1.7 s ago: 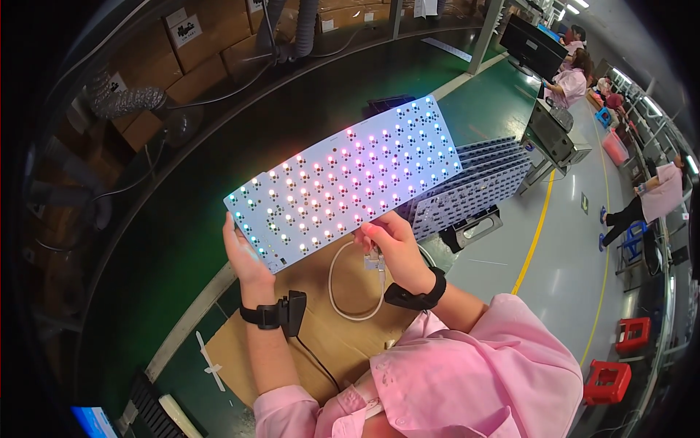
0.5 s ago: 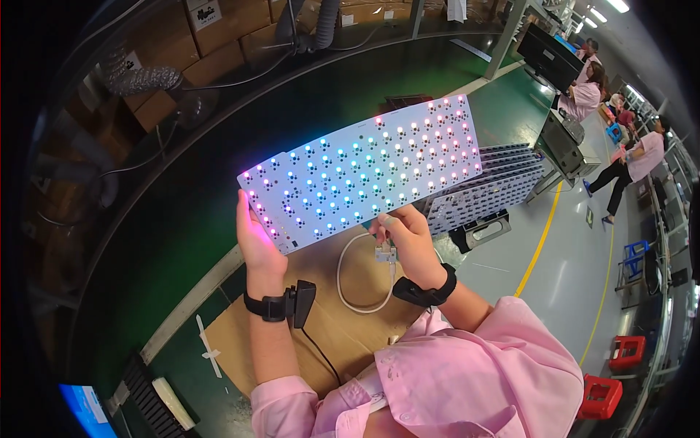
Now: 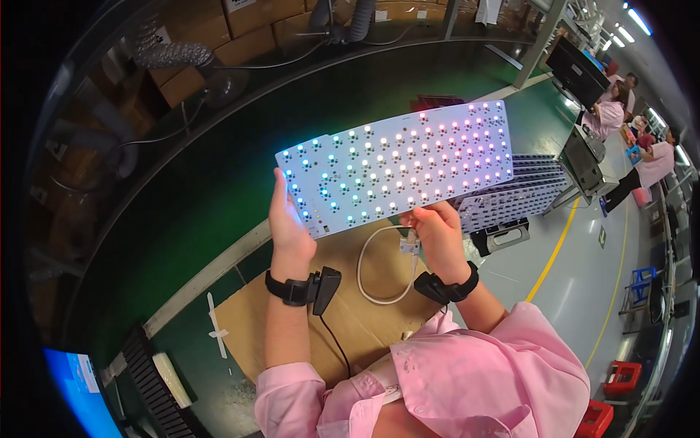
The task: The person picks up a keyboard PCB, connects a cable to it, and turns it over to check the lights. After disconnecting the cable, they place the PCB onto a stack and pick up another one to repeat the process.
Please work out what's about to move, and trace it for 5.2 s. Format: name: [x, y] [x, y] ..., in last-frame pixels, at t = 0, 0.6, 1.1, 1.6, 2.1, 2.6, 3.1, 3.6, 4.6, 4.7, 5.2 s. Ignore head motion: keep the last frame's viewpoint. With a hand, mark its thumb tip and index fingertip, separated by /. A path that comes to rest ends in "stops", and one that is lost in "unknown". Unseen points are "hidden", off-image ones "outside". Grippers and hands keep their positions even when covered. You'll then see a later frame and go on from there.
white keyboard PCB: [398, 166] [390, 169] [392, 170] [406, 168] [423, 161] [429, 161] [428, 165] [422, 167] [395, 105] [379, 111] [301, 156]
white cable with connector: [378, 302] [378, 303] [378, 302] [383, 300] [382, 298] [382, 299] [381, 300] [381, 301] [391, 290] [392, 290] [391, 295]
left hand: [275, 172]/[298, 158] [276, 173]/[303, 159] [313, 173]/[307, 175] [327, 172]/[308, 175] [323, 173]/[308, 172] [321, 174]/[310, 177] [322, 174]/[311, 180] [321, 178]/[309, 178] [274, 192]/[276, 177] [272, 193]/[273, 179] [265, 197]/[269, 187]
right hand: [419, 209]/[413, 210] [422, 209]/[420, 214] [418, 214]/[413, 220] [413, 222]/[404, 226] [407, 229]/[402, 229] [405, 229]/[400, 233] [405, 231]/[401, 236] [409, 229]/[403, 230] [425, 211]/[421, 214] [425, 212]/[420, 215] [418, 223]/[414, 227]

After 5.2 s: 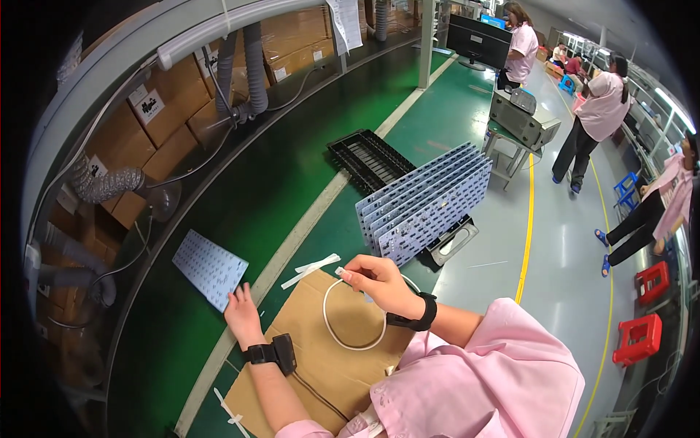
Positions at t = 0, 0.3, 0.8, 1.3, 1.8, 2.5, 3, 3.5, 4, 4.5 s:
white keyboard PCB: [209, 268] [225, 222] stops
white keyboard PCB: hidden [414, 172] [414, 172] [408, 168] [271, 214] [266, 283] [244, 283] [287, 289] [296, 286] [300, 287]
white cable with connector: [348, 347] [351, 347] [369, 352] [377, 349] [358, 346] [359, 353] [357, 362] [371, 339] stops
left hand: [227, 292]/[227, 282] [221, 283]/[239, 271] [345, 224]/[349, 212] [350, 217]/[355, 211] [199, 281]/[201, 268] [183, 310]/[193, 290] [231, 281]/[230, 260] [281, 285]/[290, 259] [293, 284]/[300, 261] [295, 286]/[304, 263]
right hand: [346, 275]/[346, 279] [351, 275]/[353, 279] [360, 297]/[361, 298] [367, 291]/[367, 294] [381, 266]/[380, 265] [378, 260]/[378, 269] [375, 267]/[368, 282] [345, 269]/[348, 263] [350, 276]/[355, 276] [355, 279]/[361, 275]

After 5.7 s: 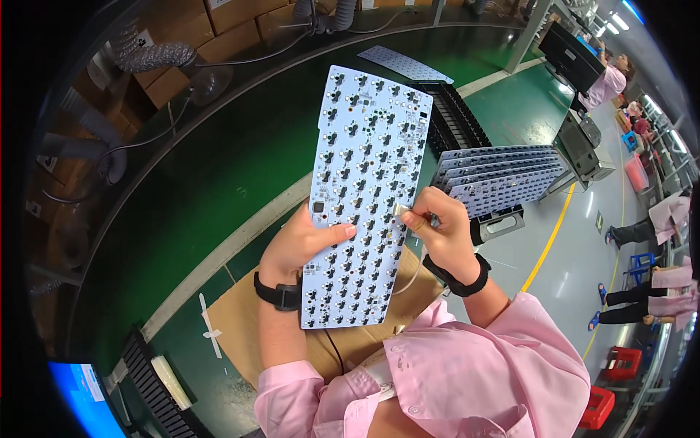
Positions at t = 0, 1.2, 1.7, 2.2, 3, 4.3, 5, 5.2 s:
white keyboard PCB: [363, 197] [412, 168] [401, 161] stops
white cable with connector: [407, 286] [380, 302] stops
left hand: [354, 228]/[357, 190] [227, 172]/[241, 151] [254, 166]/[287, 154] [265, 166]/[291, 152] [274, 168]/[294, 154] stops
right hand: [406, 216]/[422, 221] [386, 229]/[385, 241] [405, 207]/[400, 224] [410, 205]/[404, 219] [414, 200]/[412, 223] [418, 209]/[419, 230] [412, 212]/[404, 227] [411, 212]/[405, 227]

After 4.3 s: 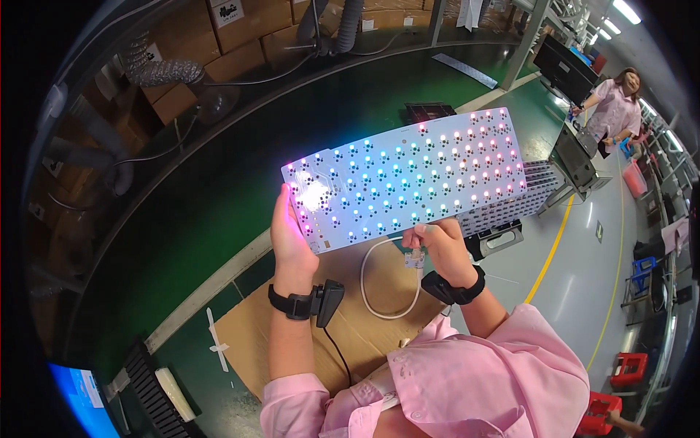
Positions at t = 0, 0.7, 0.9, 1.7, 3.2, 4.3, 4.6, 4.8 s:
right hand: [421, 226]/[422, 245] [415, 228]/[408, 243] [414, 229]/[408, 243] [416, 227]/[412, 244] [416, 226]/[411, 245] [422, 224]/[433, 250] stops

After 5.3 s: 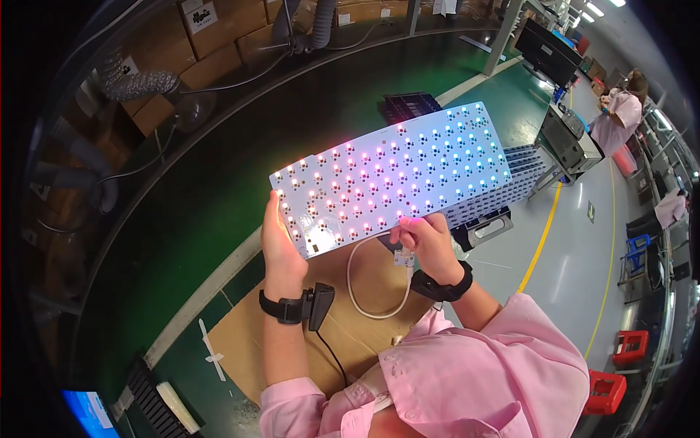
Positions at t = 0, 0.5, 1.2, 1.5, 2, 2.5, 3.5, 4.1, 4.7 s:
white keyboard PCB: [394, 177] [391, 178] [390, 178] [389, 179] [377, 184] [384, 182] [213, 200] [285, 135] [285, 135]
white cable with connector: [370, 315] [371, 316] [371, 316] [372, 316] [372, 316] [374, 316] [374, 312] [388, 317] [394, 320]
right hand: [406, 220]/[406, 243] [406, 220]/[407, 243] [405, 219]/[410, 245] [405, 219]/[406, 244] [407, 215]/[406, 237] [407, 219]/[404, 237] [403, 215]/[405, 237] [402, 237]/[406, 254] [412, 235]/[415, 251]

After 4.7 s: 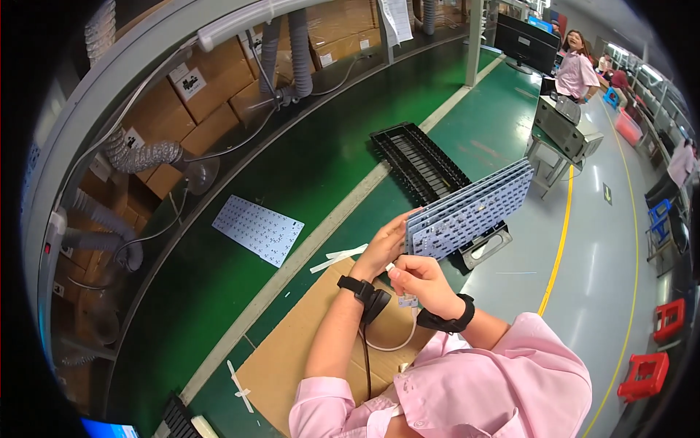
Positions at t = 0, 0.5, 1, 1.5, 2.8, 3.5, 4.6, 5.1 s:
white keyboard PCB: [468, 189] [460, 182] [392, 157] [268, 255] [282, 282] [303, 282] [312, 279] [321, 265]
white cable with connector: [386, 349] [385, 348] [378, 345] [376, 349] [373, 350] [390, 334] stops
left hand: [403, 216]/[421, 212] [403, 215]/[419, 213] [319, 207]/[334, 191] [194, 283]/[208, 265] [277, 261]/[278, 231] [305, 266]/[301, 227] [319, 286]/[306, 242] [293, 287]/[294, 254]
right hand: [394, 272]/[401, 285] [397, 267]/[403, 282] [402, 264]/[407, 280] [406, 242]/[397, 254] [378, 253]/[379, 252] [377, 272]/[377, 268] [368, 277]/[379, 276] [352, 280]/[360, 274]

